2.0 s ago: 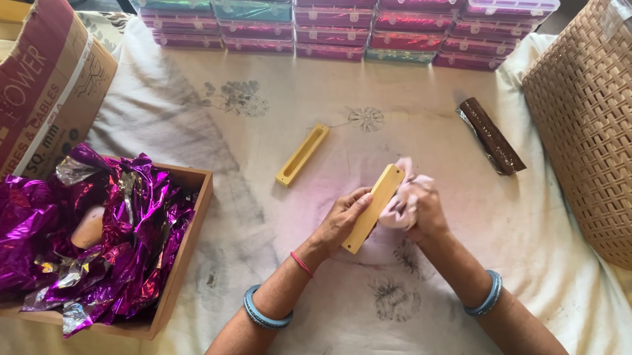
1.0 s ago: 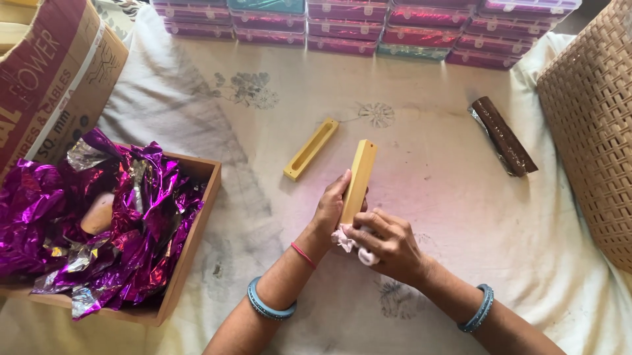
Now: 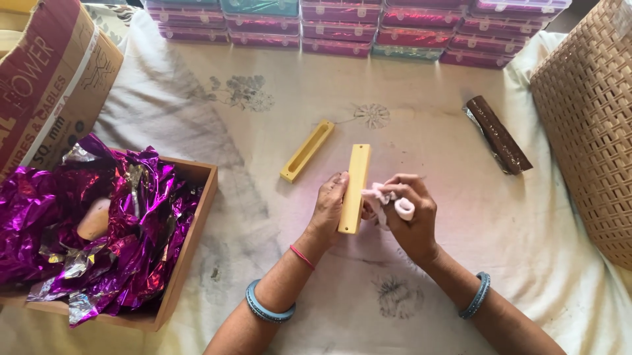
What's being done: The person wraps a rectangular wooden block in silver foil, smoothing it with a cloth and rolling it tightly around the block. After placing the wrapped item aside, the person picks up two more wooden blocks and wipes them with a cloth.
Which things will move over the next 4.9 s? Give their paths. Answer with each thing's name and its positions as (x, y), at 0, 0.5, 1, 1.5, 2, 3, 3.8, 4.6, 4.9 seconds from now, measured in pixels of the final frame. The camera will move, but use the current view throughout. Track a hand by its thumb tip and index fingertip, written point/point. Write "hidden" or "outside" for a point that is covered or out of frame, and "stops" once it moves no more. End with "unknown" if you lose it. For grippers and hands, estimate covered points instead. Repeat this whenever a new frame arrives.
yellow grooved wooden block: (354, 188) (363, 196) (376, 213) (363, 202) (353, 197) (357, 201) (363, 208) (345, 190) (352, 192)
pale pink cloth: (388, 204) (363, 225) (415, 179) (405, 193) (374, 210) (380, 206) (380, 196) (352, 248) (346, 247)
left hand: (343, 172)/(358, 178) (351, 177)/(365, 183) (390, 209)/(397, 202) (367, 185)/(378, 204) (351, 174)/(369, 190) (351, 175)/(369, 185) (360, 182)/(377, 193) (335, 166)/(350, 179) (339, 172)/(353, 182)
right hand: (376, 201)/(378, 192) (351, 227)/(355, 218) (409, 168)/(404, 169) (398, 180)/(396, 177) (366, 207)/(365, 194) (367, 211)/(374, 204) (366, 201)/(376, 190) (354, 250)/(341, 241) (346, 245)/(344, 235)

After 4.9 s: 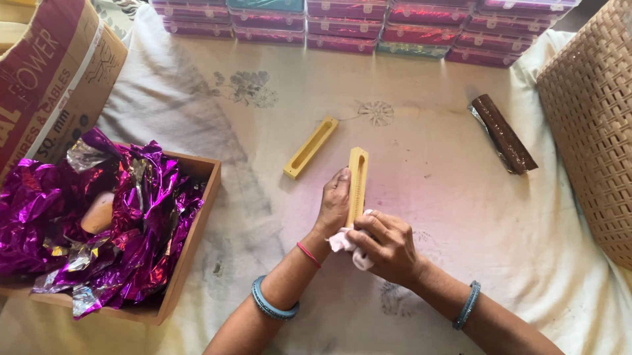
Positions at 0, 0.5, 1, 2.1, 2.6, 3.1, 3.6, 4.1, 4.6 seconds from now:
yellow grooved wooden block: (357, 189) (358, 187) (322, 136) (319, 137) (388, 157) (401, 168) (398, 166) (396, 166) (389, 172)
yellow grooved wooden block: (311, 147) (311, 147) hidden (323, 144) (392, 164) (403, 175) (399, 173) (398, 173) (390, 178)
pale pink cloth: (351, 245) (415, 194) (414, 186) (416, 186) (484, 157) (481, 161) (478, 187) (562, 232) (562, 232)
left hand: (343, 169)/(357, 180) (363, 174)/(365, 156) (329, 146)/(322, 117) (326, 152)/(310, 142) (380, 171)/(372, 156) (375, 199)/(370, 153) (368, 192)/(360, 174) (365, 191)/(358, 173) (363, 193)/(354, 177)
right hand: (350, 242)/(349, 232) (407, 183)/(419, 179) (409, 178)/(419, 175) (410, 178)/(419, 175) (476, 145)/(477, 150) (479, 146)/(478, 154) (468, 175)/(467, 173) (472, 202)/(483, 165) (401, 182)/(386, 159)

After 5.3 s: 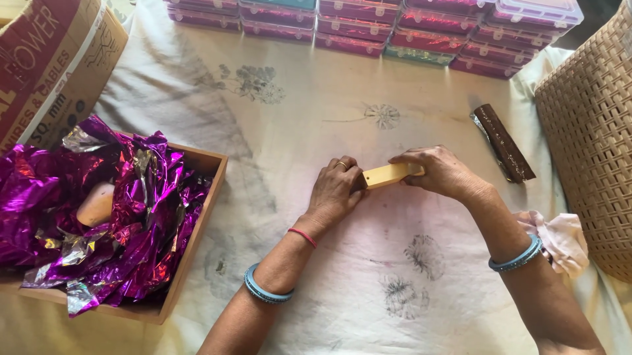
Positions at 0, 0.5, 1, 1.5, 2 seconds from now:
yellow grooved wooden block: (393, 173) (410, 170) (411, 169) (436, 160) (444, 167)
yellow grooved wooden block: (394, 178) (408, 178) (409, 177) (433, 168) (440, 175)
left hand: (364, 194)/(358, 178) (364, 189)/(360, 161) (363, 189)/(360, 166) (363, 190)/(363, 171) (367, 198)/(365, 179)
right hand: (405, 186)/(390, 161) (417, 188)/(415, 163) (418, 189)/(418, 162) (438, 182)/(445, 158) (439, 195)/(454, 170)

